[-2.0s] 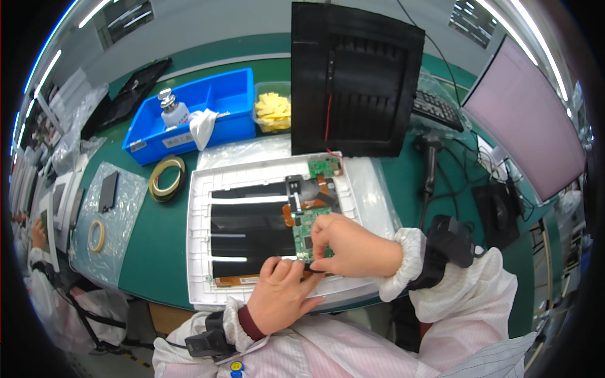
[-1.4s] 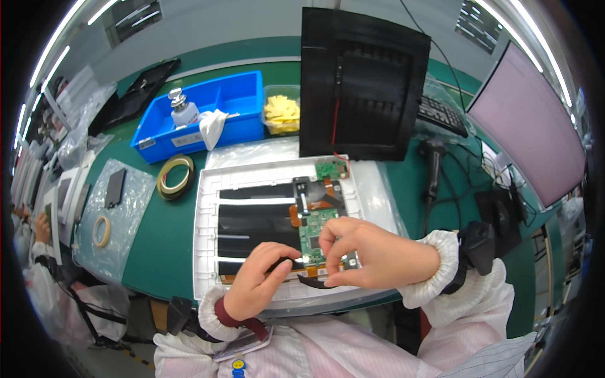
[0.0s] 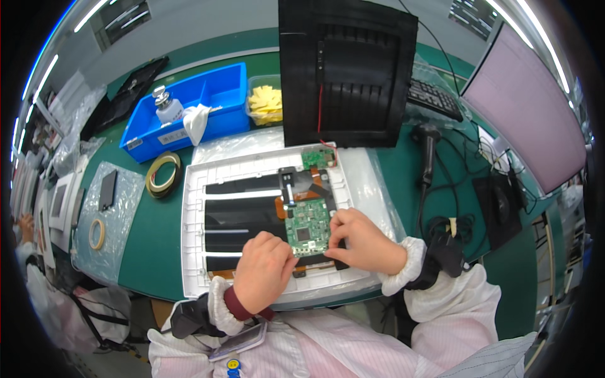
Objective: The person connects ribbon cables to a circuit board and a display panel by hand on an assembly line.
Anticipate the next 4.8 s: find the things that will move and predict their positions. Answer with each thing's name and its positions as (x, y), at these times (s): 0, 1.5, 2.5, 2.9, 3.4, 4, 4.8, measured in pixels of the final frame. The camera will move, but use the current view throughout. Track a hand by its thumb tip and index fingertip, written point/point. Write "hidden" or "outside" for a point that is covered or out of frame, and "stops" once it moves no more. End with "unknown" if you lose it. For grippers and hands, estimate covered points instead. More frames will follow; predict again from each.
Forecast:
left hand: (292, 261)/(287, 261) (294, 261)/(289, 261) (302, 286)/(308, 263) (299, 293)/(305, 267) (295, 294)/(299, 267) stops
right hand: (328, 256)/(337, 252) (331, 257)/(339, 252) (333, 257)/(337, 252) (334, 259)/(338, 252) (334, 259)/(338, 253) (341, 269)/(341, 265) (335, 269)/(339, 262)

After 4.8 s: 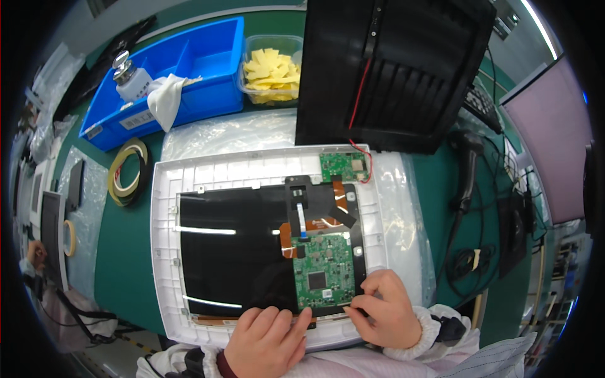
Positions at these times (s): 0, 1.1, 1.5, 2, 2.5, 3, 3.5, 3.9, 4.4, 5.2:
black tape strip: (327, 310) (309, 312) (302, 327) (322, 305) (323, 308) (325, 312) (324, 308) (323, 306) stops
left hand: (302, 339)/(308, 313) (287, 324)/(297, 309) (294, 317)/(292, 304) (297, 308)/(290, 308) (303, 309)/(297, 308) (304, 316)/(298, 311) (304, 312)/(298, 307) (301, 309)/(297, 308) (301, 308)/(292, 299) (296, 331)/(299, 308)
right hand: (350, 311)/(357, 306) (325, 323)/(335, 316) (307, 335)/(324, 327) (342, 302)/(355, 297) (345, 303)/(358, 302) (346, 307)/(357, 306) (345, 304)/(356, 301) stops

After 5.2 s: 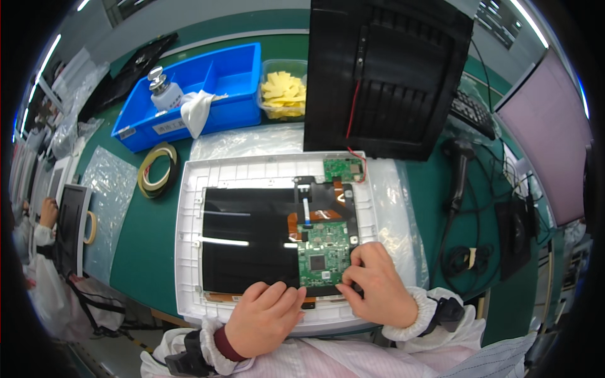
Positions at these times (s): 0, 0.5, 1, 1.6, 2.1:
left hand: (299, 315)/(302, 293) (309, 324)/(316, 303) (325, 326)/(339, 293) (313, 326)/(323, 298) (325, 323)/(333, 292)
right hand: (344, 289)/(352, 286) (343, 289)/(352, 286) (353, 281)/(362, 278) (341, 318)/(340, 290) (333, 315)/(339, 284)

